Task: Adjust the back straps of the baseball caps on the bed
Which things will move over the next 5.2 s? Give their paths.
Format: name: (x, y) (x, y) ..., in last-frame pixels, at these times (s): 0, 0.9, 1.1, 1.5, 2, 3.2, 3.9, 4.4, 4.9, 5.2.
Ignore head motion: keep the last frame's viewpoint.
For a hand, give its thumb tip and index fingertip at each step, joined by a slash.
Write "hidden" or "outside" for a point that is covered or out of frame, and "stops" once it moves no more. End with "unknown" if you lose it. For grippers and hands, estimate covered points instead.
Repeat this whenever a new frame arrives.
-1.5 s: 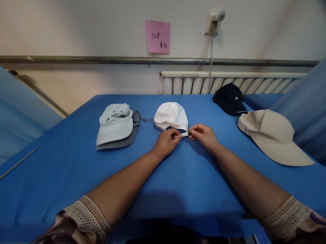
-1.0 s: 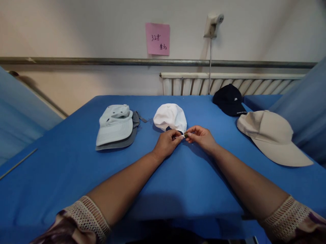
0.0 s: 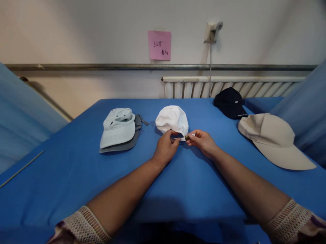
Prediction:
right hand: (188, 135)/(189, 137) (181, 138)/(184, 139) (181, 137)/(184, 139) (181, 137)/(184, 139) (180, 138)/(182, 140) (182, 136)/(185, 138) (180, 140)/(185, 140) (181, 139)/(181, 141) (183, 136)/(185, 141) (183, 136)/(185, 142)

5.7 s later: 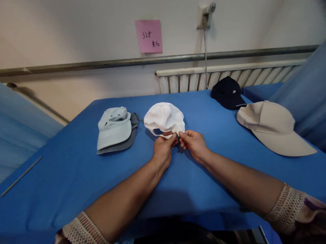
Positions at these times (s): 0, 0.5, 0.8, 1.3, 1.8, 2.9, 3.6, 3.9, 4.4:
white CK baseball cap: (165, 119) (165, 118) (165, 118) (167, 117) (173, 118) (177, 138) (180, 138) (179, 137) (175, 135)
left hand: (178, 134)/(174, 133) (179, 135)/(174, 134) (179, 136)/(173, 135) (174, 136)/(171, 136) (161, 132)/(165, 133) (157, 131)/(156, 134) (163, 134)/(159, 138) (158, 128)/(155, 134) (150, 123)/(147, 131)
right hand: (179, 132)/(182, 139) (182, 129)/(183, 135) (181, 131)/(184, 135) (186, 128)/(188, 132) (196, 125)/(198, 126) (186, 144)/(186, 147) (203, 125)/(202, 123) (202, 126)/(200, 125) (200, 126)/(201, 125)

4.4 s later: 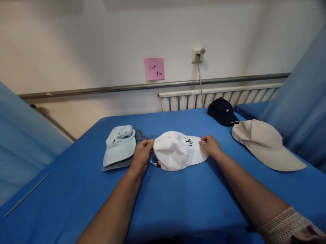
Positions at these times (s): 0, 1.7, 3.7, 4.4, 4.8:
white CK baseball cap: (178, 150) (193, 120) (199, 114) stops
left hand: (155, 140)/(153, 147) (174, 154)/(173, 157) (174, 155)/(174, 157) (138, 156)/(130, 144) (114, 156)/(115, 144)
right hand: (201, 142)/(202, 141) (202, 133)/(205, 130) (203, 127)/(206, 124) (176, 157)/(176, 155) (178, 154)/(178, 153)

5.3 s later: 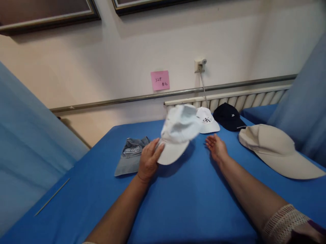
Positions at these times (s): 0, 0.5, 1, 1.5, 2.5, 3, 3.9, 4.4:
light blue baseball cap: (178, 131) (186, 142) (195, 153) (188, 150) (184, 140) stops
left hand: (158, 153)/(163, 144) (159, 153)/(160, 146) (178, 140)/(181, 139) (181, 158)/(181, 151) (175, 161)/(181, 157) (182, 163)/(184, 163) (189, 171)/(188, 168) (186, 160)/(185, 161)

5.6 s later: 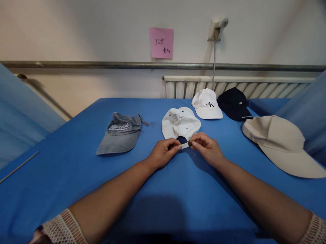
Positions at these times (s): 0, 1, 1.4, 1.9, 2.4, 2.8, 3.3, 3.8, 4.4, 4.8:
left hand: (182, 148)/(182, 149) (183, 148)/(182, 148) (182, 147)/(182, 148) (184, 147)/(184, 148) (186, 151)/(185, 146) (184, 150)/(184, 147) (179, 141)/(179, 136) (179, 143)/(179, 139) (180, 142)/(180, 137) (182, 143)/(183, 139)
right hand: (192, 143)/(192, 143) (189, 146)/(189, 144) (191, 149)/(187, 145) (189, 150)/(186, 147) (186, 151)/(188, 146) (187, 145)/(190, 147) (193, 139)/(192, 140) (193, 133)/(194, 130) (188, 137)/(192, 132) (191, 135)/(192, 137)

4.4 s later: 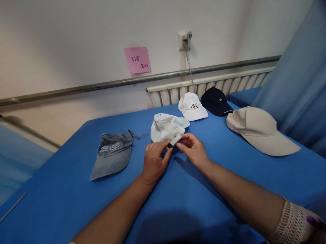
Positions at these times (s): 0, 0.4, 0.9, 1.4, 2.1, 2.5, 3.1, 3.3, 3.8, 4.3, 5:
light blue baseball cap: (169, 129) (171, 129) (171, 129) (170, 130) (170, 131) (171, 131) (170, 134) (170, 135) stops
left hand: (172, 150)/(171, 145) (173, 151)/(173, 147) (172, 151)/(168, 144) (172, 149)/(164, 142) (171, 149)/(164, 145) (171, 152)/(166, 144) (168, 148)/(170, 143) (169, 148)/(171, 147) (168, 148)/(170, 148) (169, 149)/(168, 150) (172, 157)/(171, 151)
right hand: (177, 144)/(180, 139) (179, 142)/(181, 144) (178, 143)/(182, 143) (177, 145)/(183, 141) (177, 145)/(182, 141) (179, 142)/(184, 138) (178, 146)/(177, 140) (176, 148)/(173, 145) (177, 152)/(174, 146) (176, 155)/(175, 148) (176, 149)/(173, 149)

